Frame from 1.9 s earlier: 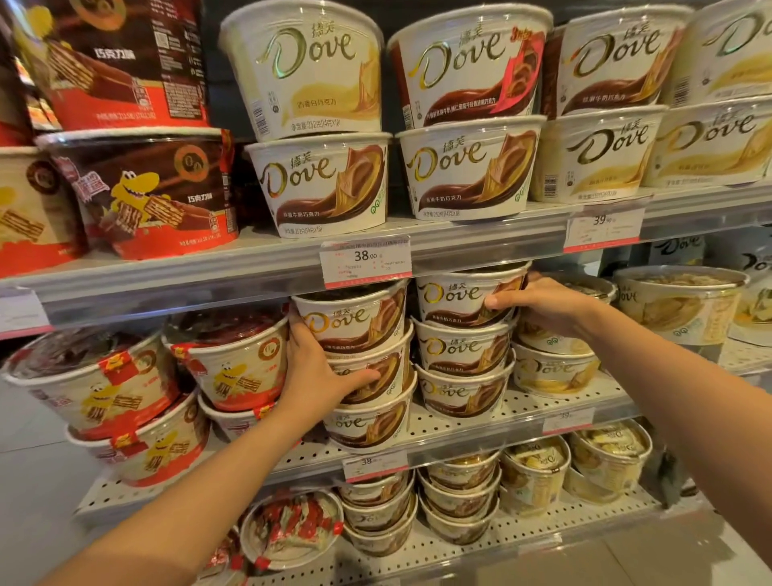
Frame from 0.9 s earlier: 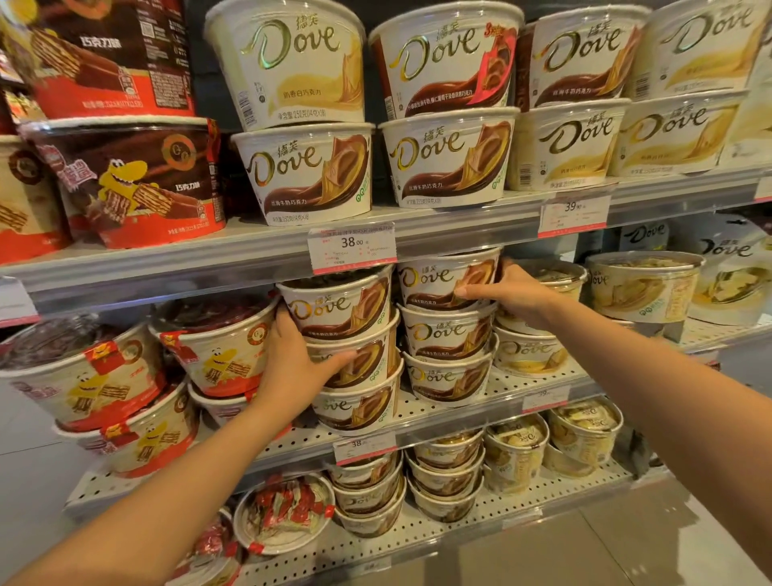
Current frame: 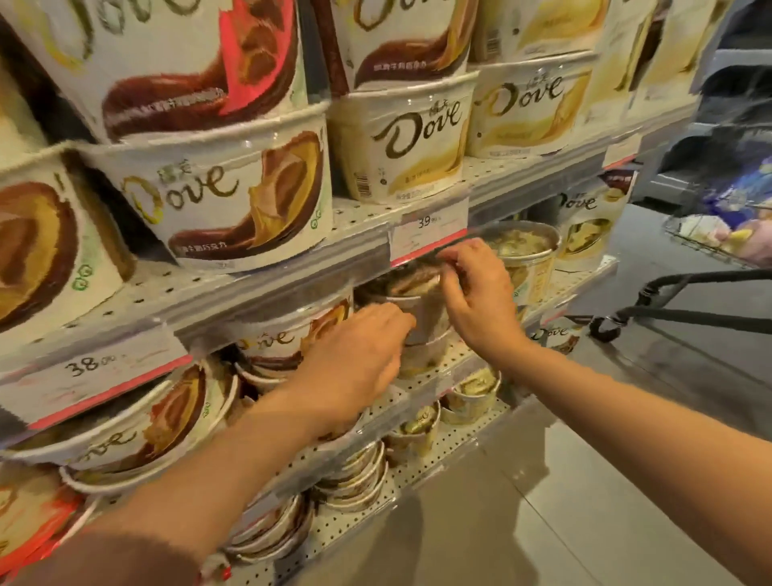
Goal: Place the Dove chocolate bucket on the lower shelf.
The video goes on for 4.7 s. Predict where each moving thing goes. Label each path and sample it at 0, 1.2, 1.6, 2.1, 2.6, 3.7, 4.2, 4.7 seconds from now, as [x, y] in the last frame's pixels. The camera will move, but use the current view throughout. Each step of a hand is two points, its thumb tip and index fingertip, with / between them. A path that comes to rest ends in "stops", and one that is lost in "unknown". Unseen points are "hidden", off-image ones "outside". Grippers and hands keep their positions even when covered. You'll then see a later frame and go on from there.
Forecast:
Dove white chocolate tub: [408, 300] [426, 296] [410, 304] [415, 301] [409, 298] [413, 296] stops
Dove white chocolate tub: [521, 256] [498, 263] [497, 264] [492, 268] [491, 266] [493, 262] stops
left hand: [397, 351]/[410, 330] [471, 284]/[456, 291] [411, 307]/[401, 307] [434, 316]/[423, 304] [427, 304]/[413, 298] [441, 292]/[422, 288] [428, 310]/[416, 315] [414, 324]/[423, 320]
right hand: [446, 267]/[436, 263] [537, 255]/[527, 248] [504, 261]/[505, 259] [517, 261]/[505, 253] [515, 260]/[495, 248] [503, 272]/[491, 253] [511, 267]/[497, 260] [521, 263]/[514, 260]

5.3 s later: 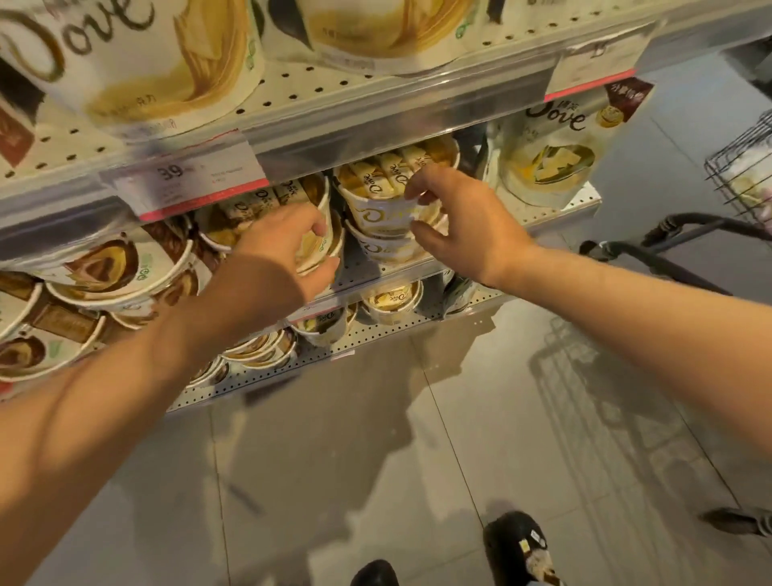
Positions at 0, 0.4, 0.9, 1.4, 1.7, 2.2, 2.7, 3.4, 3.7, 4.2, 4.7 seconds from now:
Dove white chocolate pouch: [482, 157] [482, 157] [501, 173] [487, 178] [493, 171] [478, 171] [477, 173] [494, 175] stops
Dove white chocolate pouch: [561, 145] [561, 145] [553, 158] [562, 158] [569, 148] [554, 139] [568, 139] [570, 130] stops
left hand: [340, 255]/[326, 239] [487, 181]/[467, 144] [491, 146]/[485, 155] [474, 151]/[443, 146] [491, 156]/[486, 150] [489, 134]/[470, 131] [493, 142]/[470, 106] [510, 200]/[518, 165] [521, 278]/[515, 268] [471, 289]/[469, 266] [455, 273]/[454, 267]
right hand: [412, 219]/[404, 193] [600, 139]/[581, 128] [593, 108]/[582, 116] [599, 104]/[599, 100] [596, 140]/[602, 114] [574, 131]/[564, 124] [624, 117]/[614, 105] [653, 154]/[673, 122] [584, 251]/[586, 263] [523, 258]/[515, 246] [524, 245]/[514, 243]

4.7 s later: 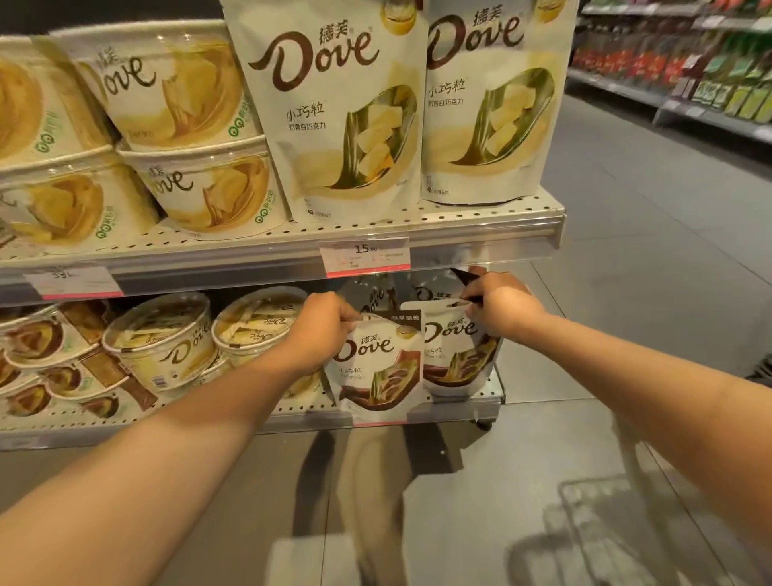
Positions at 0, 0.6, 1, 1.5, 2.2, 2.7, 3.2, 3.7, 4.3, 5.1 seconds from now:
Dove milk chocolate pouch: [434, 288] [434, 288] [439, 292] [456, 291] [452, 288] [466, 283] stops
Dove white chocolate tub: [160, 338] [160, 338] [160, 338] [160, 338] [160, 338] [160, 338] [160, 338] [144, 337] [155, 336] [156, 335]
left hand: [353, 320]/[360, 315] [350, 300]/[349, 318] [339, 299]/[333, 301] [328, 299]/[327, 297] [336, 294]/[332, 293] [346, 327]/[331, 294] [188, 383]/[180, 331] [155, 356]/[144, 357] [154, 354]/[161, 337] [140, 342]/[143, 347]
right hand: [469, 303]/[459, 302] [466, 270]/[468, 291] [468, 273]/[479, 279] [486, 275]/[496, 278] [455, 275]/[461, 285] [418, 291]/[416, 276] [293, 352]/[281, 320] [286, 347]/[278, 337] [246, 346]/[241, 332] [259, 340]/[244, 328]

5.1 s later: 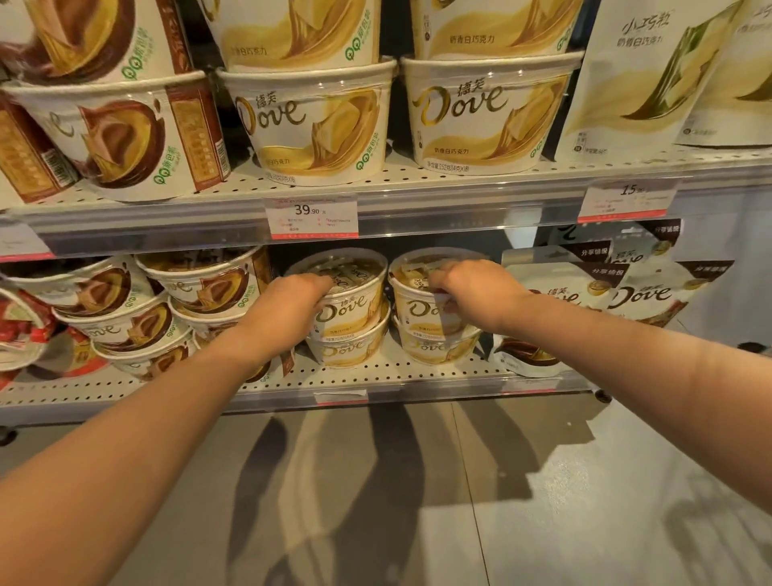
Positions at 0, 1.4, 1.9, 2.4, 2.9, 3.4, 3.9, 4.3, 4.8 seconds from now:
Dove milk chocolate tub: [78, 285] [78, 285] [89, 287] [91, 291] [95, 290] [89, 289] [84, 282] [80, 285] [72, 284]
Dove milk chocolate tub: [203, 278] [203, 278] [217, 281] [217, 290] [216, 289] [207, 284] [202, 282] [209, 280] [214, 277]
left hand: [323, 297]/[327, 302] [131, 314]/[127, 289] [85, 280]/[60, 286] [87, 288]/[72, 284] [105, 282]/[93, 262] [68, 304]/[77, 279] [57, 274]/[70, 274] [59, 278]/[72, 270] [89, 354]/[99, 326]
right hand: [451, 297]/[427, 285] [300, 309]/[288, 276] [224, 277]/[223, 252] [212, 283]/[216, 258] [183, 277]/[214, 257] [176, 279]/[206, 253] [167, 274]/[185, 268] [182, 291]/[194, 240] [248, 307]/[276, 298]

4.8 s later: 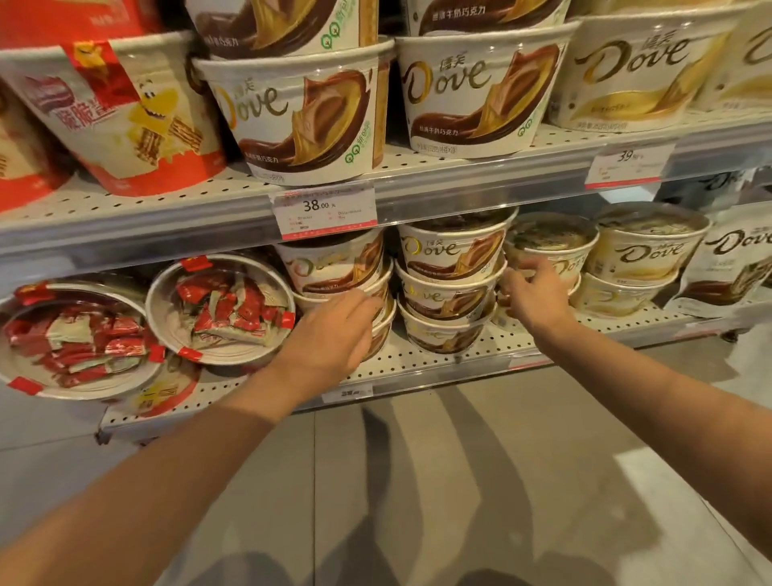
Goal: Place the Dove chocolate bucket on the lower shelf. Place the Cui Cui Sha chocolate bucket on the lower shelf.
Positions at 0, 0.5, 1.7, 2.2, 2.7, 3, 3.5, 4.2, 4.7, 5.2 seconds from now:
Dove milk chocolate tub: [455, 245] [455, 245] [446, 248] [471, 244] stops
Dove milk chocolate tub: [449, 294] [454, 296] [450, 294] [467, 290] stops
red and cream Cui Cui Sha tub: [222, 309] [222, 309] [222, 309] [222, 309] [216, 311] [203, 304] [195, 310] [176, 307] [166, 306] [131, 304]
left hand: [368, 329]/[381, 299] [417, 276]/[419, 284] [433, 285]/[433, 291] [212, 333]/[209, 332] [150, 291]/[151, 288] [152, 280]/[138, 271] [165, 331]/[165, 282] [97, 337]/[89, 290] [75, 338]/[22, 281] [42, 349]/[15, 318]
right hand: [506, 268]/[515, 260] [491, 267]/[482, 265] [484, 240]/[488, 210] [325, 290]/[325, 288] [268, 309]/[275, 321] [267, 286]/[265, 308] [266, 275]/[256, 306] [227, 310]/[200, 265] [213, 303]/[190, 263] [117, 329]/[121, 292]

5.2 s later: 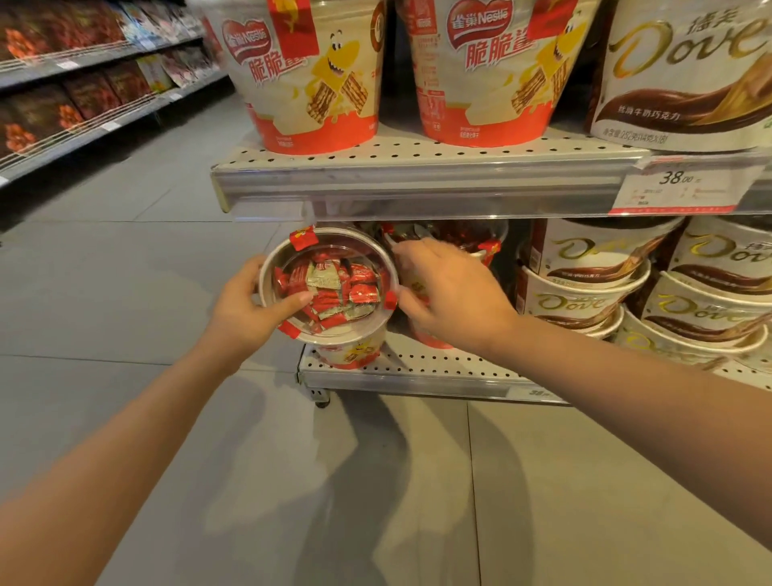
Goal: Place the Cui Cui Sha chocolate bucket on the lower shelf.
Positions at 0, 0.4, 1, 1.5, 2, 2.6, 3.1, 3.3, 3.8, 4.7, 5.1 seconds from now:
red and cream Cui Cui Sha tub: [452, 251] [452, 251] [452, 251] [452, 251] [449, 271] [450, 273] [457, 275] [452, 277] [458, 278] [460, 279] [454, 282]
red and cream Cui Cui Sha tub: [328, 285] [324, 267] [320, 271] [320, 271] [323, 270] [328, 269] [322, 271] [323, 272] [324, 272] [330, 271] [332, 273]
red and cream Cui Cui Sha tub: [432, 332] [432, 332] [432, 332] [445, 329] [450, 339] stops
left hand: [312, 288]/[291, 254] [288, 273]/[287, 262] [249, 288]/[263, 286] [325, 333]/[317, 315] [328, 323]/[317, 307] [312, 288]/[305, 266] [252, 291]/[276, 282] [300, 295]/[306, 269] [320, 296]/[329, 280] [323, 285]/[342, 250] [322, 289]/[339, 256]
right hand: [393, 282]/[393, 246] [373, 273]/[373, 243] [481, 310]/[470, 326] [476, 308]/[472, 317] [485, 322]/[476, 326] [500, 286]/[489, 258] [501, 288]/[487, 265] [495, 287]/[482, 264] [501, 284]/[489, 263] [463, 300]/[445, 235] [464, 288]/[434, 247]

